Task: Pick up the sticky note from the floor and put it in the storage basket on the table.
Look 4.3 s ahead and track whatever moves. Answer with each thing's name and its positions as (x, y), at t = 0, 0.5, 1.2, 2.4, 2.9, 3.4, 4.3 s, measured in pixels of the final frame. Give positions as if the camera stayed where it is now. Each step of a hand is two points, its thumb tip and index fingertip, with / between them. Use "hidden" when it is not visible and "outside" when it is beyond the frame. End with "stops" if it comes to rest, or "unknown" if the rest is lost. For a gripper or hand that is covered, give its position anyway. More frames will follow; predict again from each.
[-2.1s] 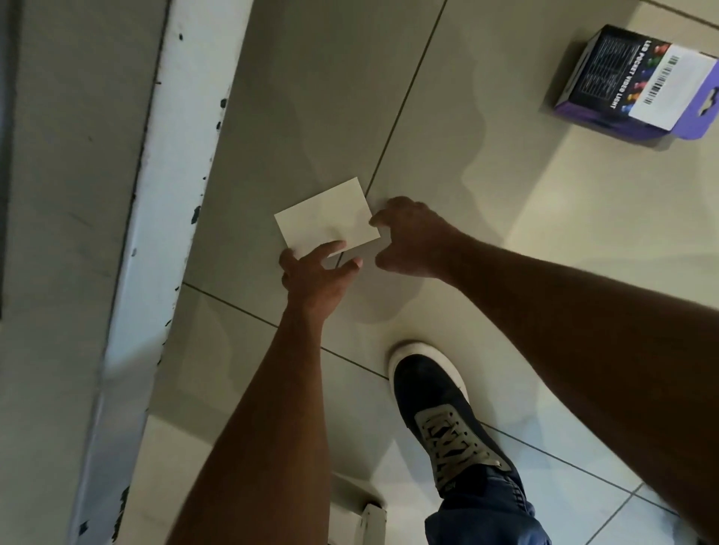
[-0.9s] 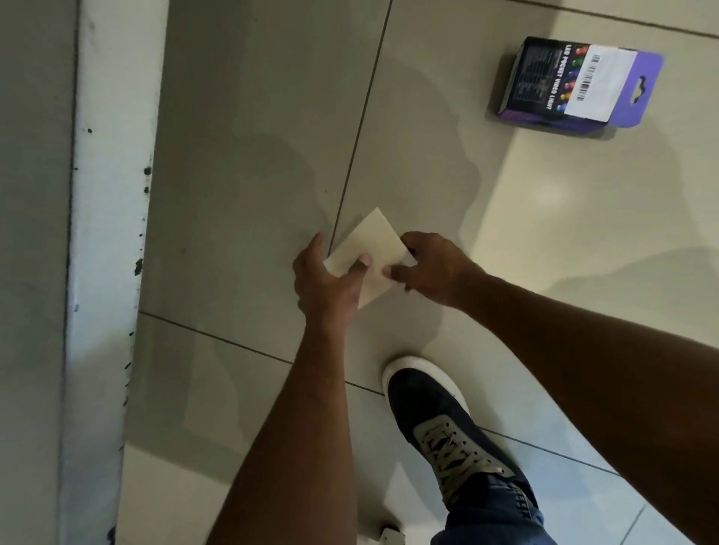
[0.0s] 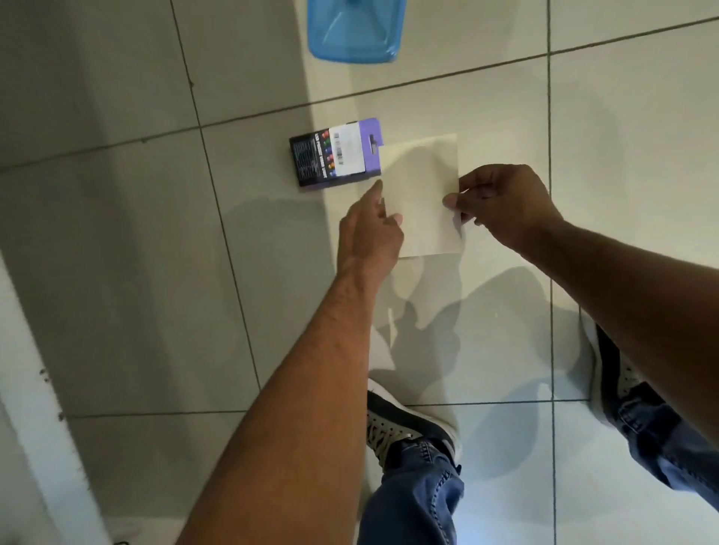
cream sticky note: (420, 197) (586, 81) hidden hidden hidden hidden hidden
left hand: (398, 216)/(383, 180) (535, 134)/(516, 58) unknown
right hand: (452, 198)/(459, 193) (659, 65)/(665, 21) unknown

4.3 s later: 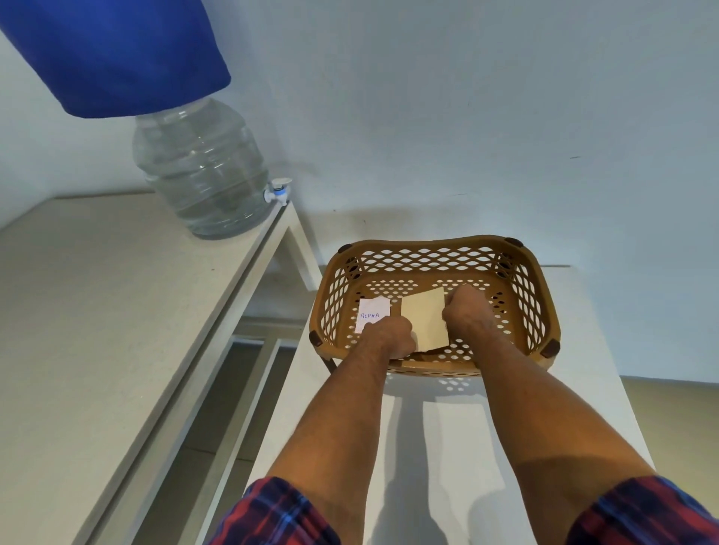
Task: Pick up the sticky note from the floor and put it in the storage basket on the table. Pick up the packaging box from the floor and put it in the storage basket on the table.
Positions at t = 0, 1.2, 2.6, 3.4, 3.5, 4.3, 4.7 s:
left hand: (407, 341)/(404, 336) (334, 413)/(331, 376) outside outside outside outside outside
right hand: (451, 312)/(448, 310) (400, 378)/(424, 350) outside outside outside outside outside

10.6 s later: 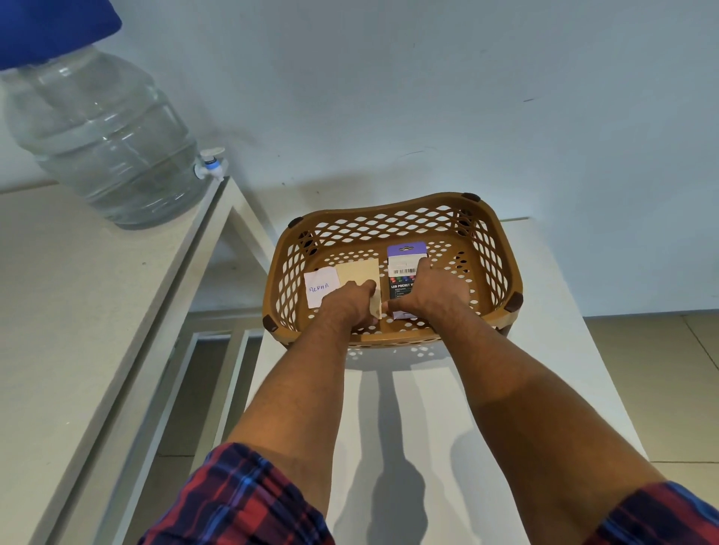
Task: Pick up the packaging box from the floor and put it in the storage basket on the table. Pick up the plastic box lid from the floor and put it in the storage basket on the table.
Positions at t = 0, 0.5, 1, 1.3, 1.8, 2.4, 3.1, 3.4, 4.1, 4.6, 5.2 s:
left hand: (375, 321)/(370, 291) (372, 329)/(365, 287) (343, 325)/(321, 314) (336, 319)/(321, 302) (328, 308)/(326, 293) (246, 514)/(234, 473) outside outside outside outside outside
right hand: (384, 305)/(423, 262) (386, 305)/(425, 260) (388, 304)/(426, 261) (382, 306)/(424, 261) (392, 305)/(419, 275) (344, 499)/(371, 447) outside outside outside outside outside

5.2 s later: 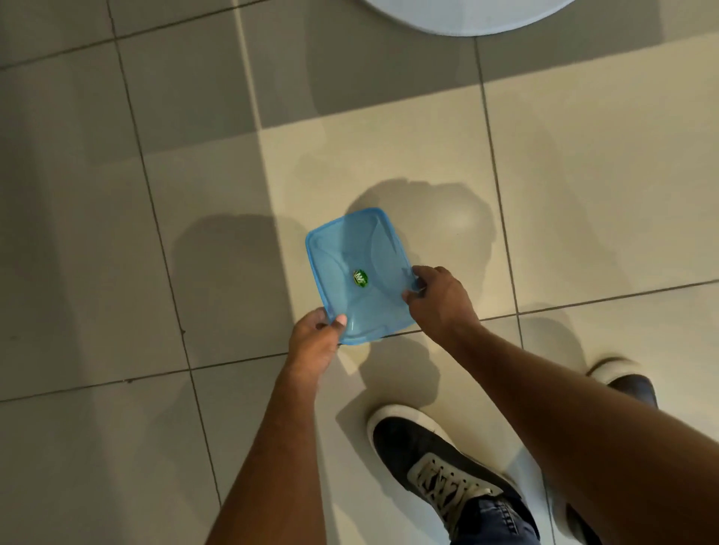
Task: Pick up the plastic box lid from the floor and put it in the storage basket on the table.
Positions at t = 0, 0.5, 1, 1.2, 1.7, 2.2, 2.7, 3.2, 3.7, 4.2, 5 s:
left hand: (343, 319)/(346, 319) (470, 281)/(467, 275) outside unknown
right hand: (406, 291)/(413, 270) (616, 306)/(625, 278) outside unknown

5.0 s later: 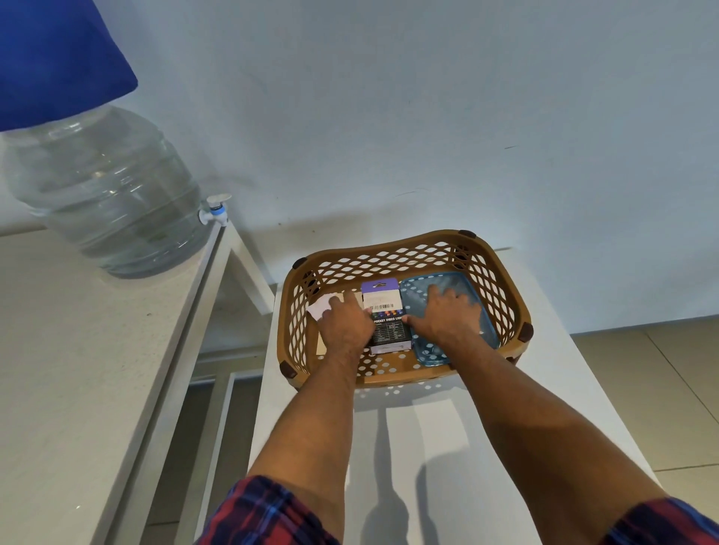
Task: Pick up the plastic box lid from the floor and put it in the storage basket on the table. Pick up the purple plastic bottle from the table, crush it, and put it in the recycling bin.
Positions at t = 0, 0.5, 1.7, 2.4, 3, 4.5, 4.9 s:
cream sticky note: (326, 337) (345, 312) (338, 320) stops
small pale pink note with handwriting: (324, 308) (327, 307) (339, 321) (325, 315) (325, 315) (340, 322) (341, 327)
left hand: (372, 309)/(349, 294) (347, 336)/(351, 312) (330, 319)/(326, 307) (382, 334)/(360, 298) (378, 338)/(354, 304) (341, 330)/(340, 313) (315, 315)/(294, 283)
right hand: (402, 319)/(432, 288) (399, 326)/(434, 294) (371, 352)/(361, 311) (406, 352)/(407, 294) (402, 351)/(413, 302) (380, 330)/(380, 299) (358, 298)/(365, 264)

